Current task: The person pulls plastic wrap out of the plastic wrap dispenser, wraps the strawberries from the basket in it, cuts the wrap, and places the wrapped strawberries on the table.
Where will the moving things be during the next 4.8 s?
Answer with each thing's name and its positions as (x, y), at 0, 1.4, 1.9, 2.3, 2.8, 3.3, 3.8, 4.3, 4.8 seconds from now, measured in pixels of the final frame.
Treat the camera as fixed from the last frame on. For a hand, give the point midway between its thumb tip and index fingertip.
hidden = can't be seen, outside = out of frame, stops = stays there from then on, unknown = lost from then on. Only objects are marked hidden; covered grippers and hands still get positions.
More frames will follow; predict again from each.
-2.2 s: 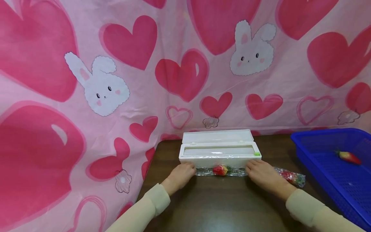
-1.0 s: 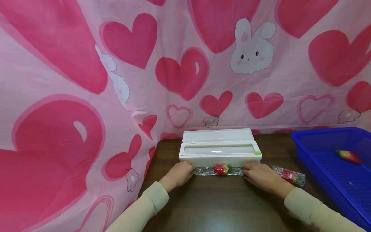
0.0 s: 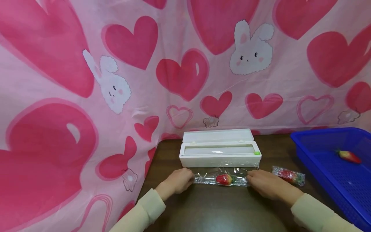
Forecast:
strawberry in clear plastic wrap: (224, 179) (227, 190) (226, 188) (226, 185) stops
left hand: (191, 185) (195, 193) (194, 187) (194, 184) (201, 178) (201, 185) (211, 189) (194, 189) (210, 186)
right hand: (252, 188) (260, 199) (260, 192) (260, 188) (250, 177) (252, 186) (248, 193) (264, 193) (226, 188)

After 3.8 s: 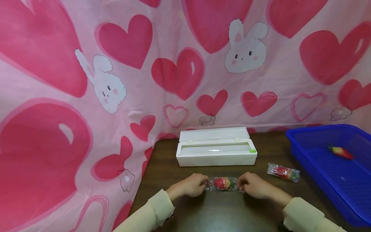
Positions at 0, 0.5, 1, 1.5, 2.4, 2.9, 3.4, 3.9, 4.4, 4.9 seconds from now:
strawberry in clear plastic wrap: (223, 184) (223, 183) (220, 183) (218, 182) (217, 175) stops
left hand: (207, 187) (191, 188) (207, 184) (211, 183) (217, 173) (219, 176) (218, 173) stops
right hand: (244, 191) (260, 190) (223, 186) (220, 186) (217, 182) (216, 179) (217, 174) (218, 180) (221, 181) (221, 175)

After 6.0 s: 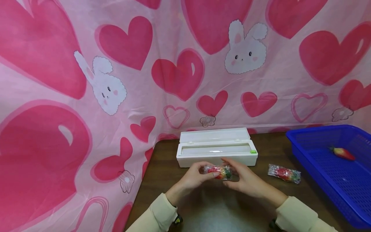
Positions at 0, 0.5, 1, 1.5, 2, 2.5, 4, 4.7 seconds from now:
strawberry in clear plastic wrap: (219, 171) (219, 173) (219, 175) (219, 176) (220, 178) (220, 179) (258, 173) (282, 182)
left hand: (218, 174) (216, 175) (218, 176) (219, 177) (218, 181) (219, 184) (232, 165) (257, 161)
right hand: (222, 172) (223, 172) (221, 181) (222, 182) (222, 183) (222, 184) (261, 178) (288, 191)

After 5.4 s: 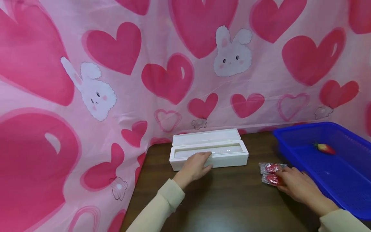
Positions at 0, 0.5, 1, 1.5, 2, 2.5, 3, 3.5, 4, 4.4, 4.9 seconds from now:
left hand: (212, 161) (178, 164) (192, 161) (192, 155) (188, 150) (182, 152) (180, 149) (179, 146) (178, 144) (175, 143) (170, 147)
right hand: (279, 185) (282, 182) (238, 160) (228, 154) (231, 148) (233, 148) (235, 146) (232, 141) (234, 141) (238, 138) (246, 143)

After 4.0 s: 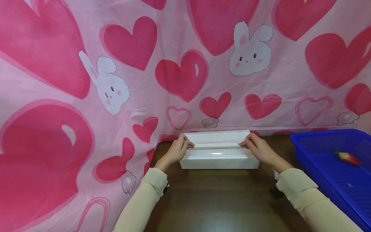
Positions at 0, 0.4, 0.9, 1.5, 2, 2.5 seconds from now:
clear plastic wrap sheet: (217, 146) (217, 144) (219, 148) (223, 172) (223, 188) (223, 187)
left hand: (188, 143) (185, 141) (180, 146) (179, 181) (187, 208) (188, 224)
right hand: (247, 143) (251, 141) (261, 147) (270, 180) (262, 213) (261, 230)

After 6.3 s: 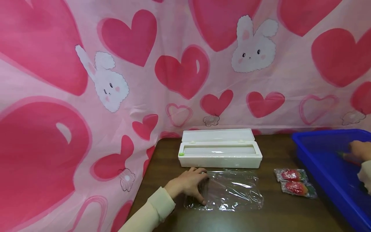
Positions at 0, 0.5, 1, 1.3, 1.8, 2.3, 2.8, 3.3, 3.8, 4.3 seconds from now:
red and yellow strawberry: hidden hidden hidden (296, 151) (245, 170) (231, 175) (223, 181) stops
left hand: (208, 192) (208, 192) (209, 192) (213, 181) (230, 174) (220, 179) (215, 184) (213, 184) (199, 203) (190, 207)

